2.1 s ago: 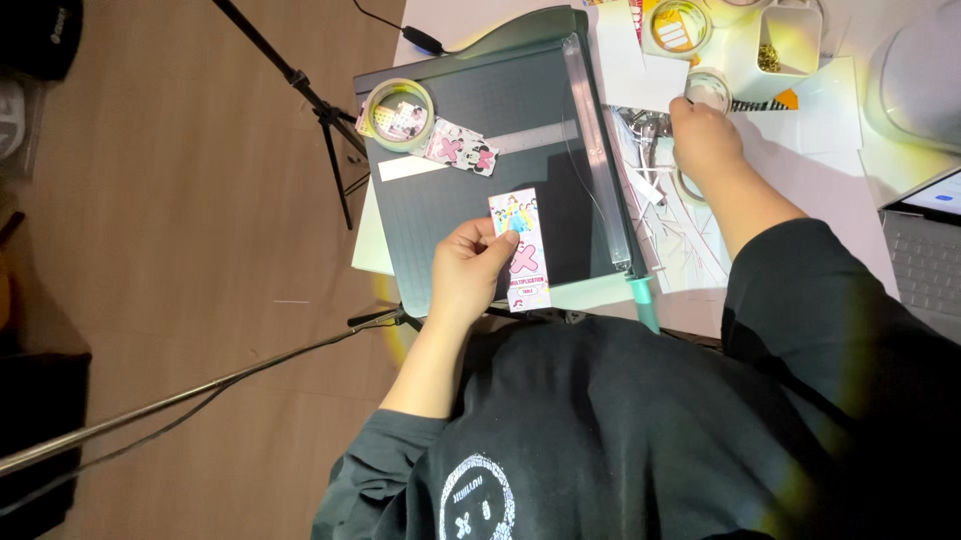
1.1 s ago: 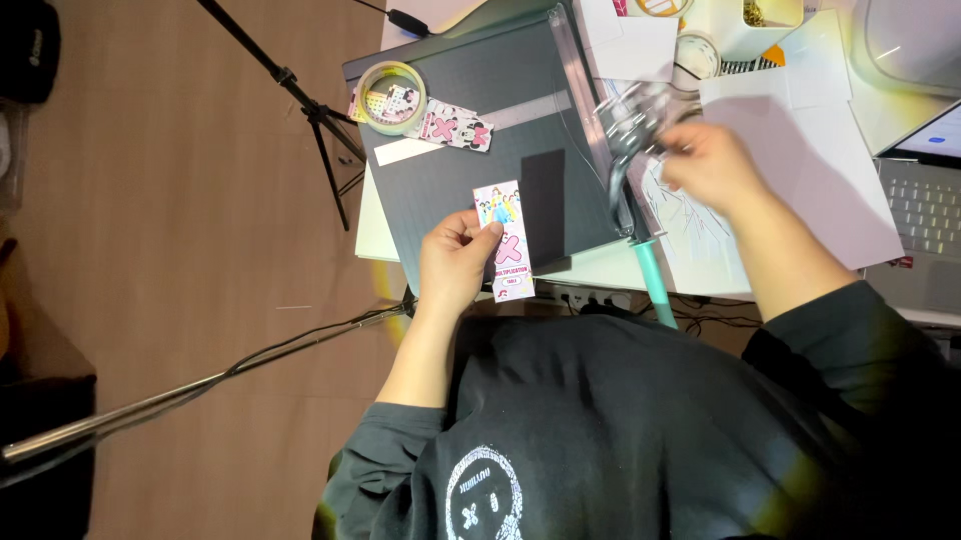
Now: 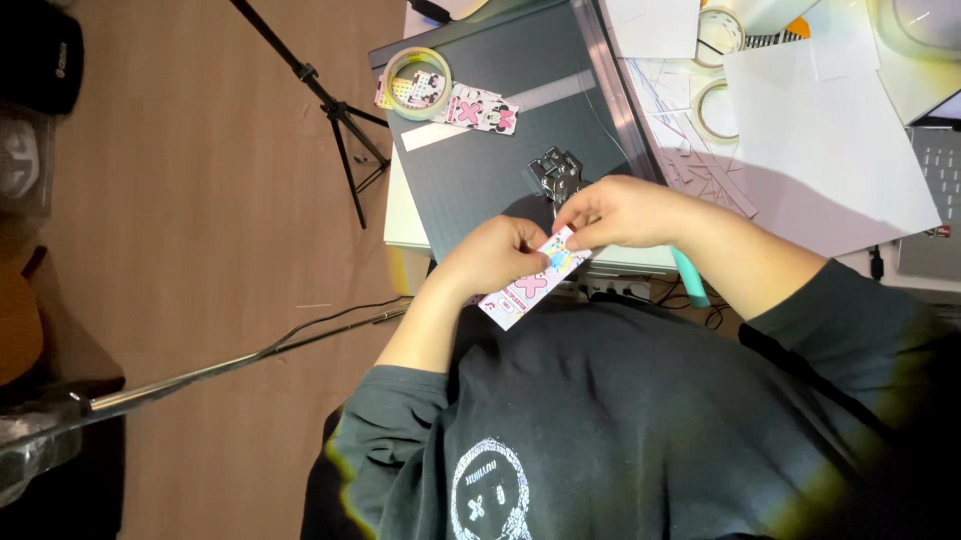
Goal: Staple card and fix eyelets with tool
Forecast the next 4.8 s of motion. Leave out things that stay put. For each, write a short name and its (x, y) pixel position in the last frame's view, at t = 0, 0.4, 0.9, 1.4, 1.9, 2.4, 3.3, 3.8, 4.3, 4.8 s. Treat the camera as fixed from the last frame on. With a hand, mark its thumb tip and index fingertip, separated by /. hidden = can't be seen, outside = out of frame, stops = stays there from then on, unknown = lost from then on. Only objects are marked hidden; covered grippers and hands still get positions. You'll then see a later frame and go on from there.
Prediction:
stack of pink multiplication cards: (535, 279) (528, 281) (501, 198) (471, 195) (455, 185) (497, 164) (527, 162) (516, 120) (550, 122) (554, 126)
metal eyelet punch pliers: (563, 183) (563, 183) (563, 183) (563, 183) (563, 193) (577, 220) (614, 236) (644, 214) (638, 220) (630, 218)
left hand: (541, 267)/(547, 263) (539, 267)/(546, 264) (541, 222)/(531, 211) (496, 214)/(493, 222) (475, 206)/(473, 215) (521, 176)/(519, 182) (555, 165)/(551, 177) (543, 155)/(534, 164) (568, 168)/(561, 177) (568, 174)/(564, 181)
right hand: (572, 245)/(560, 238) (570, 249)/(561, 248) (543, 209)/(541, 206) (541, 212)/(571, 167) (552, 255)/(583, 178) (612, 269)/(566, 243) (695, 300)/(568, 240) (691, 312)/(605, 228) (703, 315)/(606, 231) (691, 307)/(602, 242)

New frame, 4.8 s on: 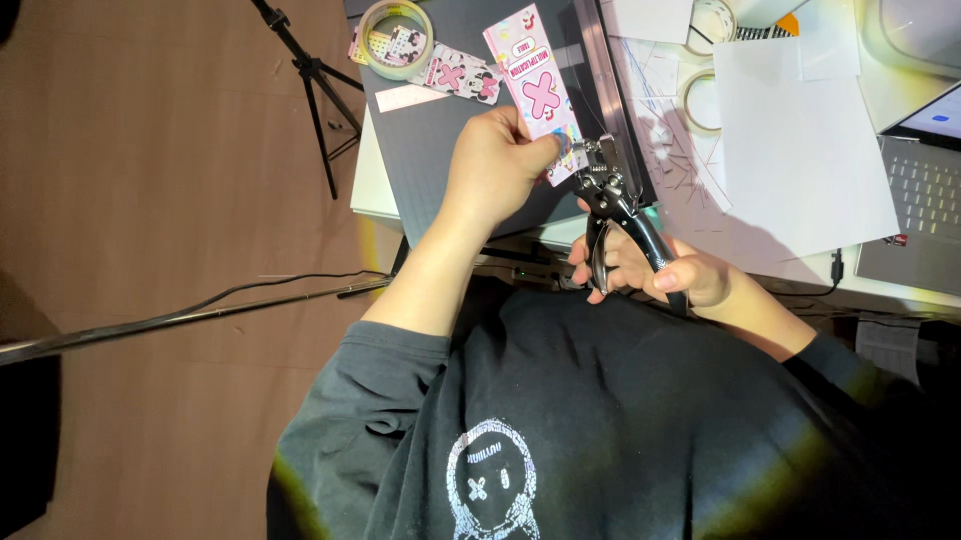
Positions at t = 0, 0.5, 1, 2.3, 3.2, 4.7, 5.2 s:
stack of pink multiplication cards: (538, 94) (548, 97) (552, 100) (566, 96) (572, 101) (577, 101) (583, 106)
metal eyelet punch pliers: (608, 197) (612, 198) (620, 189) (625, 184) (629, 188) (623, 189) (631, 191)
left hand: (548, 147)/(544, 155) (556, 148)/(550, 154) (566, 148)/(551, 155) (577, 144)/(555, 150) (582, 148)/(577, 154) (584, 149)/(569, 156) (591, 151)/(575, 157)
right hand: (661, 293)/(577, 222) (651, 290)/(598, 261) (675, 261)/(584, 198) (687, 254)/(592, 199) (675, 263)/(596, 200) (691, 259)/(593, 204) (710, 248)/(601, 208)

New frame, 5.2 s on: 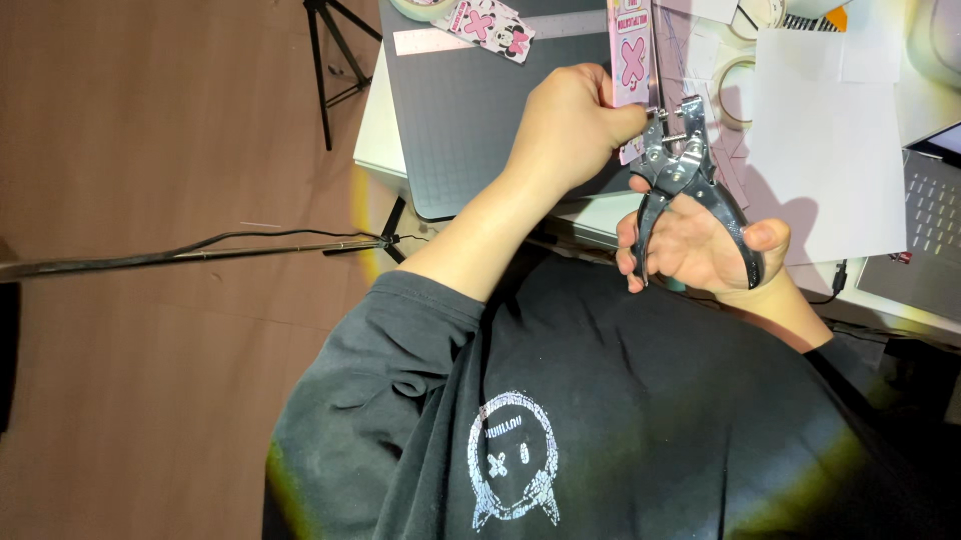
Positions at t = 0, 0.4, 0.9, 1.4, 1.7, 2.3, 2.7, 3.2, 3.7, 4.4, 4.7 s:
stack of pink multiplication cards: (631, 67) (633, 65) (635, 61) (631, 57) (628, 58) (624, 60) (630, 62) (634, 58) (633, 58) (623, 55) (571, 80)
metal eyelet punch pliers: (677, 168) (675, 167) (679, 159) (675, 153) (674, 154) (669, 160) (677, 164) (681, 162) (678, 162) (660, 165) (612, 183)
left hand: (630, 120)/(613, 125) (632, 116)/(619, 124) (634, 112)/(624, 119) (631, 106)/(611, 113) (627, 109)/(610, 115) (624, 111)/(608, 119) (631, 115)/(610, 122) (634, 111)/(616, 121) (633, 109)/(616, 119) (620, 111)/(584, 113) (651, 203)/(611, 189)
right hand: (750, 240)/(633, 185) (744, 240)/(632, 183) (748, 235)/(638, 178) (745, 229)/(631, 170) (742, 229)/(629, 171) (734, 237)/(626, 175) (745, 234)/(633, 180) (746, 235)/(632, 174) (740, 239)/(635, 175) (689, 248)/(622, 175) (616, 248)/(592, 209)

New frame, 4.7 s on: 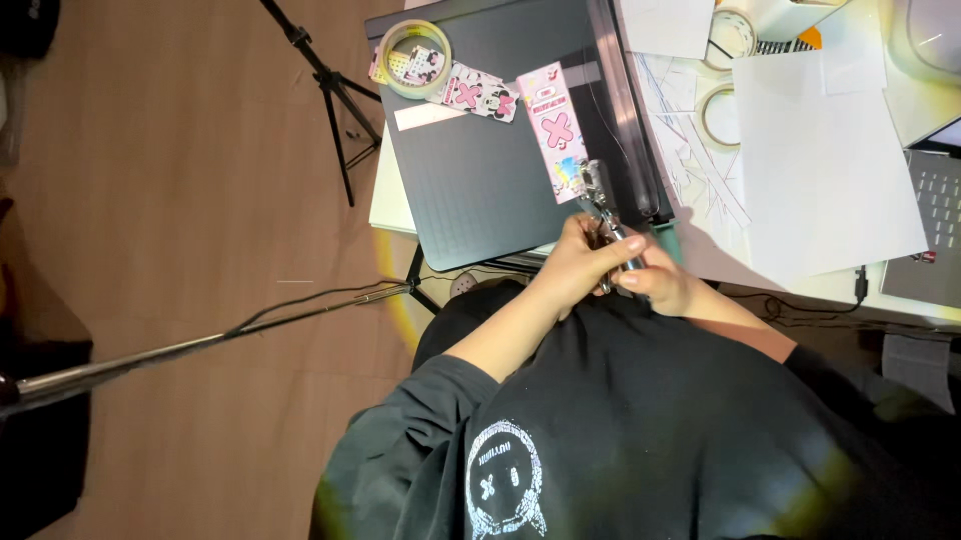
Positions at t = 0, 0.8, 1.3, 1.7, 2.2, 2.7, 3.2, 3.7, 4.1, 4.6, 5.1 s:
stack of pink multiplication cards: (554, 132) (559, 184) (550, 192) (536, 201) (534, 217) (568, 143) (571, 107) (565, 88) (566, 80) (590, 86) (580, 84)
metal eyelet punch pliers: (605, 219) (583, 256) (574, 261) (561, 268) (559, 282) (581, 216) (582, 187) (580, 180) (580, 174) (596, 183) (602, 202)
left hand: (638, 238)/(604, 225) (609, 271)/(593, 264) (584, 279)/(577, 271) (599, 289)/(583, 272) (588, 313)/(578, 293) (607, 240)/(594, 239) (641, 209)/(598, 189) (641, 240)/(584, 187) (629, 264)/(583, 182) (633, 262)/(591, 189) (593, 143)/(582, 130)
right hand: (620, 278)/(592, 243) (575, 320)/(567, 302) (555, 308)/(553, 290) (556, 325)/(561, 282) (556, 338)/(567, 314) (547, 299)/(553, 270) (540, 261)/(541, 228) (544, 235)/(551, 199) (546, 246)/(559, 192) (569, 257)/(567, 216) (586, 280)/(577, 232)

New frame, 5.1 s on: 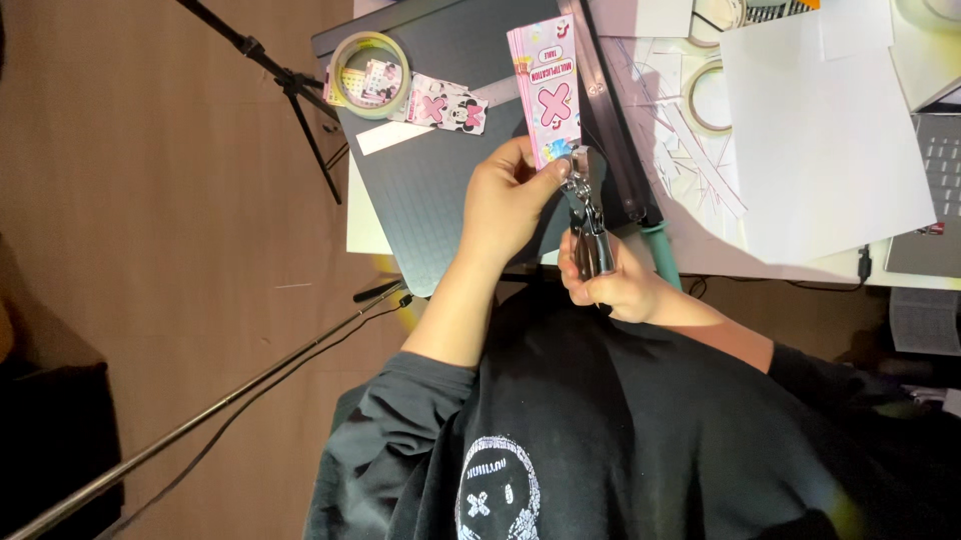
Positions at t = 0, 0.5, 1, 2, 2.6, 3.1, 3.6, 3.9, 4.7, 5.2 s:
stack of pink multiplication cards: (550, 102) (505, 220) (510, 361) (538, 382) (529, 347) (593, 199) (589, 178) (521, 161) (548, 184) (532, 170)
metal eyelet punch pliers: (587, 218) (599, 257) (635, 288) (631, 344) (607, 337) (621, 287) (626, 273) (554, 267) (569, 274) (561, 266)
left hand: (569, 165)/(558, 149) (563, 227)/(563, 213) (550, 350)/(577, 323) (561, 374)/(594, 358) (570, 345)/(582, 331) (586, 266)/(589, 231) (581, 259)/(577, 208) (547, 242)/(533, 191) (555, 234)/(565, 204) (547, 218)/(553, 198)
right hand: (576, 300)/(563, 250) (606, 272)/(621, 224) (642, 270)/(649, 247) (616, 371)/(600, 330) (609, 356)/(614, 334) (627, 254)/(612, 297) (633, 219)/(595, 283) (559, 256)/(551, 276) (600, 241)/(594, 249) (699, 144)/(690, 128)

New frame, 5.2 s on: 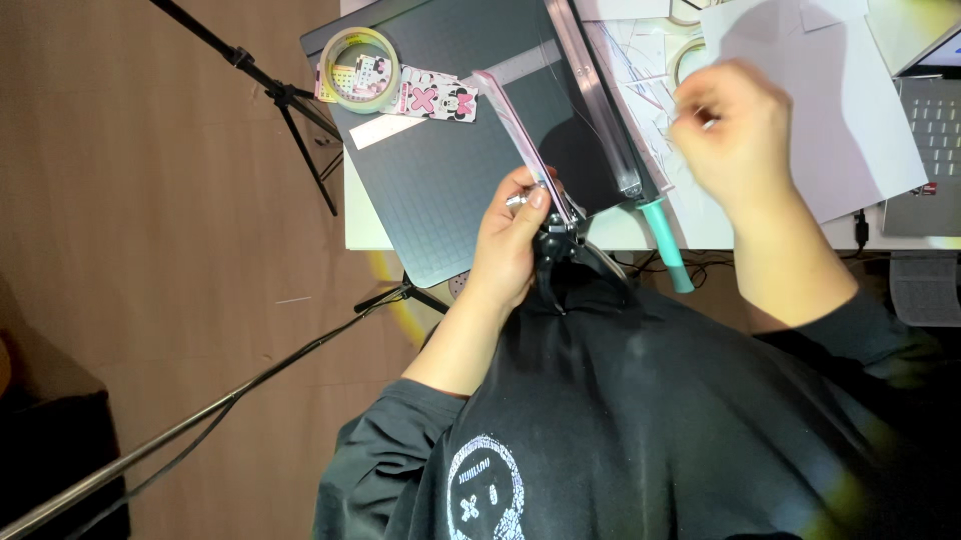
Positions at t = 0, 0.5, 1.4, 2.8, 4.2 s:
stack of pink multiplication cards: (526, 147) (515, 151) (547, 156) (475, 148) (503, 113)
metal eyelet punch pliers: (560, 241) (551, 241) (561, 247) (553, 215) (598, 211)
left hand: (544, 193)/(547, 175) (516, 187)/(534, 180) (536, 190)/(561, 179) (499, 185)/(516, 155) (529, 177)/(515, 145)
right hand: (687, 112)/(677, 96) (570, 237)/(565, 233) (601, 271)/(599, 299) (606, 240)/(561, 250) (642, 230)/(565, 204)

